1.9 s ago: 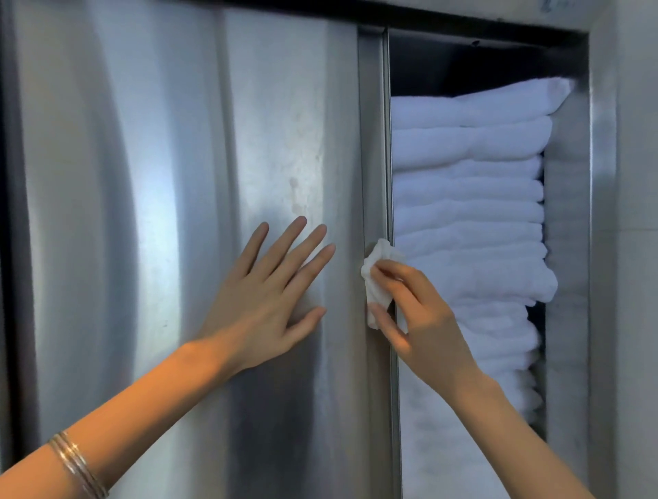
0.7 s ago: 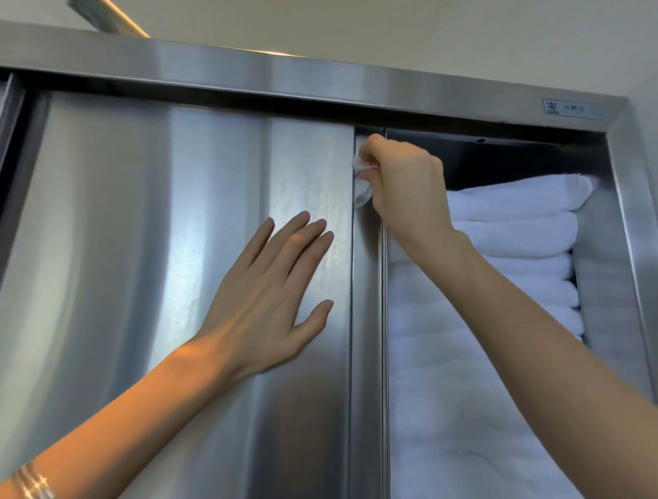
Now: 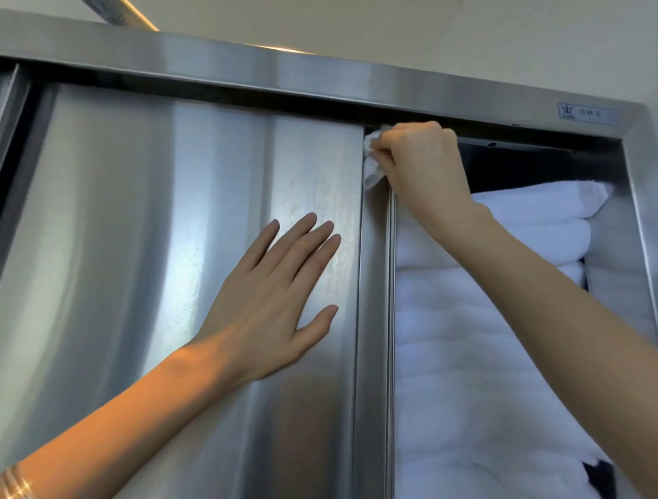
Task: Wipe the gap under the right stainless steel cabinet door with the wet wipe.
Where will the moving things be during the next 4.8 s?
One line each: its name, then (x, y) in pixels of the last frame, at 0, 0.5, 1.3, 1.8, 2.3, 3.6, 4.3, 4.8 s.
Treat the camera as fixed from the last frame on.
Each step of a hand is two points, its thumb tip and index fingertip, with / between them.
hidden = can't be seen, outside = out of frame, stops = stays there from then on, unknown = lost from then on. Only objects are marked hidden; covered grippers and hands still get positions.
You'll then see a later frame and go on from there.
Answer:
white wet wipe: (372, 159) (375, 195) (370, 252) (370, 272) (369, 319) outside outside outside
left hand: (333, 296)/(328, 235) (331, 295)/(328, 234) (329, 296)/(327, 232) (329, 300)/(326, 233) (306, 426)/(314, 341) outside outside outside
right hand: (375, 152)/(370, 145) (387, 199)/(382, 195) (367, 255)/(369, 251) (374, 277)/(378, 276) (367, 322)/(373, 319) outside outside outside

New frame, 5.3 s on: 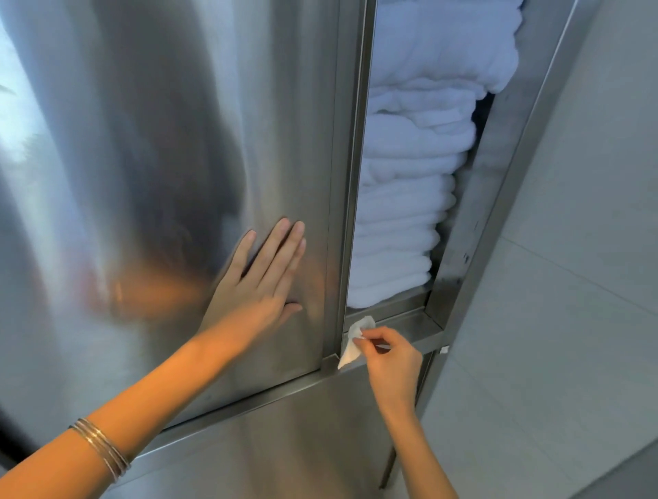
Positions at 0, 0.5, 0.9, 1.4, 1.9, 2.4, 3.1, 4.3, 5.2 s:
white wet wipe: (355, 340) (420, 304) (461, 290) (459, 291) (434, 305) (382, 494) outside hidden hidden
stainless steel sliding cabinet door: (164, 134) (226, 132) (288, 129) (294, 133) (266, 156) (266, 156) (266, 156) hidden hidden
left hand: (293, 289)/(294, 227) (354, 276)/(365, 216) (409, 265)/(425, 207) (423, 260)/(437, 202) (387, 312)/(391, 274) outside unknown
right hand: (354, 339)/(356, 337) (425, 305)/(426, 301) (462, 290)/(469, 284) (458, 290)/(463, 285) (433, 305)/(437, 298) (379, 484)/(386, 485) outside unknown

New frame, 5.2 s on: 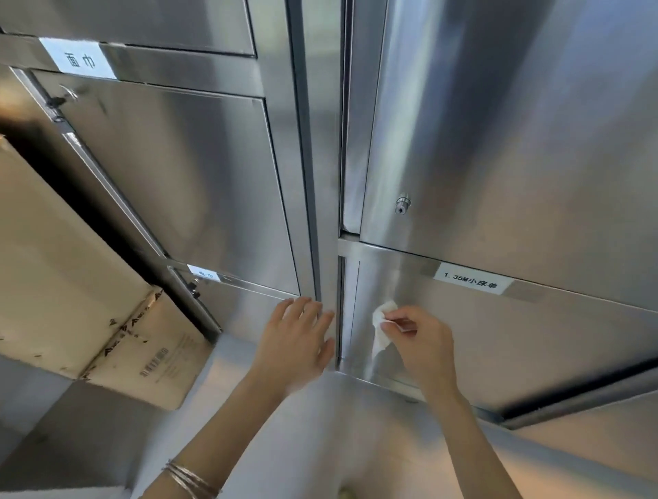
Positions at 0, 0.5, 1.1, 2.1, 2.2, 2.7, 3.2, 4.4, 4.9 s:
white wet wipe: (382, 325) (348, 287) (348, 263) (349, 258) (348, 275) (348, 273) (348, 255) (350, 283) (348, 311)
left hand: (322, 347)/(320, 323) (302, 301)/(313, 280) (319, 282)/(327, 259) (331, 279)/(328, 258) (332, 280)/(327, 257) (335, 278)/(327, 257) (335, 279)/(328, 257) (334, 300)/(329, 283) (330, 328)/(330, 317)
right hand: (384, 325)/(384, 320) (352, 285)/(350, 281) (352, 264)/(351, 263) (352, 258)/(346, 257) (349, 273)/(344, 274) (351, 273)/(348, 274) (352, 253)/(355, 255) (348, 287)/(350, 281) (350, 314)/(345, 313)

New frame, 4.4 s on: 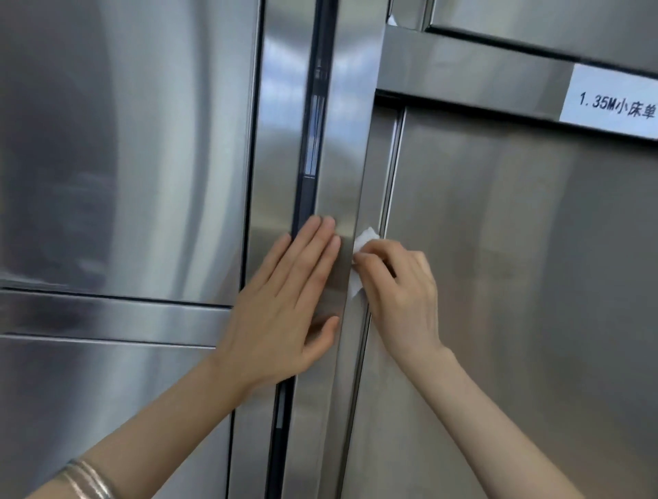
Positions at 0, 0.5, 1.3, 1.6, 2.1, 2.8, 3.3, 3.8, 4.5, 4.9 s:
white wet wipe: (362, 255) (343, 376) (327, 471) (323, 481) outside outside outside outside outside outside
left hand: (333, 305)/(332, 229) (305, 445)/(312, 385) (301, 483)/(303, 426) outside/(296, 478) outside/(294, 472) outside/(299, 490) outside outside outside outside
right hand: (361, 261)/(357, 257) (346, 387)/(337, 381) (326, 476)/(325, 468) (324, 479)/(320, 469) outside outside outside outside outside outside

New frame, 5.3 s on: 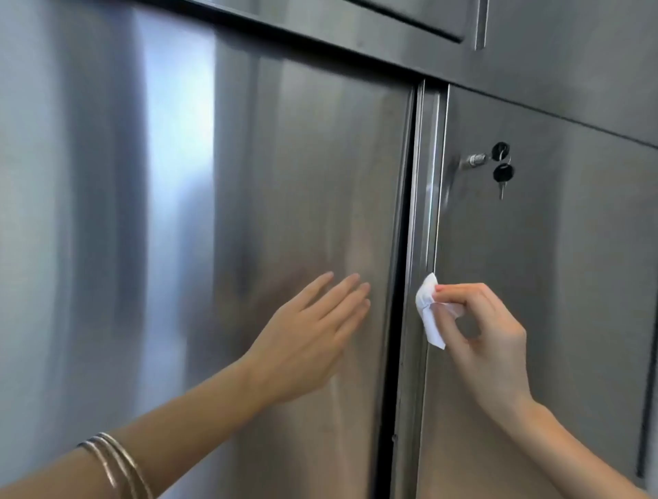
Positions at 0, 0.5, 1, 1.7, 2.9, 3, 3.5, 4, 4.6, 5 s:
white wet wipe: (429, 308) (443, 174) (434, 166) (430, 140) (431, 142) (432, 129) (424, 249) (419, 338) (413, 392) (411, 395)
left hand: (334, 340)/(351, 301) (369, 194)/(378, 153) (370, 191)/(383, 150) (371, 192)/(383, 151) (409, 183)/(404, 117) (408, 182)/(405, 117) (409, 196)/(406, 177) (387, 308)/(394, 292) (379, 306)/(397, 291) (382, 341)/(394, 323)
right hand: (442, 309)/(433, 302) (452, 170)/(449, 173) (436, 169)/(428, 165) (431, 140)/(430, 137) (431, 140)/(435, 146) (434, 127)/(434, 130) (430, 247)/(423, 248) (427, 331)/(415, 337) (425, 391)/(409, 394) (418, 402)/(413, 393)

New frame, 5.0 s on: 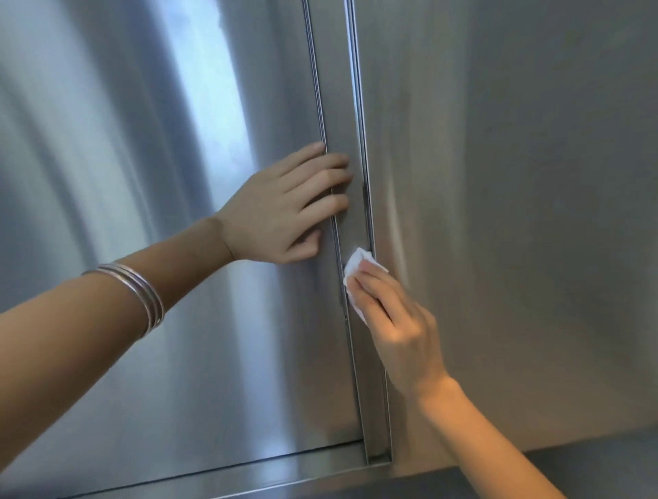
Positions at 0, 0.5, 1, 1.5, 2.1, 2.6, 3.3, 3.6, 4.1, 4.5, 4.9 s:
white wet wipe: (358, 279) (363, 321) (367, 335) (370, 385) (373, 391) (377, 427) (382, 460) (380, 453) (381, 450) (380, 452) (429, 454)
left hand: (313, 216)/(332, 192) (347, 258)/(340, 220) (346, 255)/(339, 222) (340, 309)/(345, 292) (346, 316)/(346, 296) (339, 390)/(358, 369) (341, 392)/(363, 376) (340, 395)/(360, 372) (350, 381)/(358, 373) (347, 389)/(354, 375) (334, 414)/(352, 389)
right hand: (367, 286)/(360, 276) (372, 313)/(367, 311) (373, 341)/(368, 331) (376, 383)/(371, 376) (376, 393)/(374, 389) (379, 425)/(376, 422) (389, 468)/(383, 464) (390, 459)/(382, 453) (388, 457)/(380, 451) (392, 467)/(382, 462) (433, 457)/(430, 462)

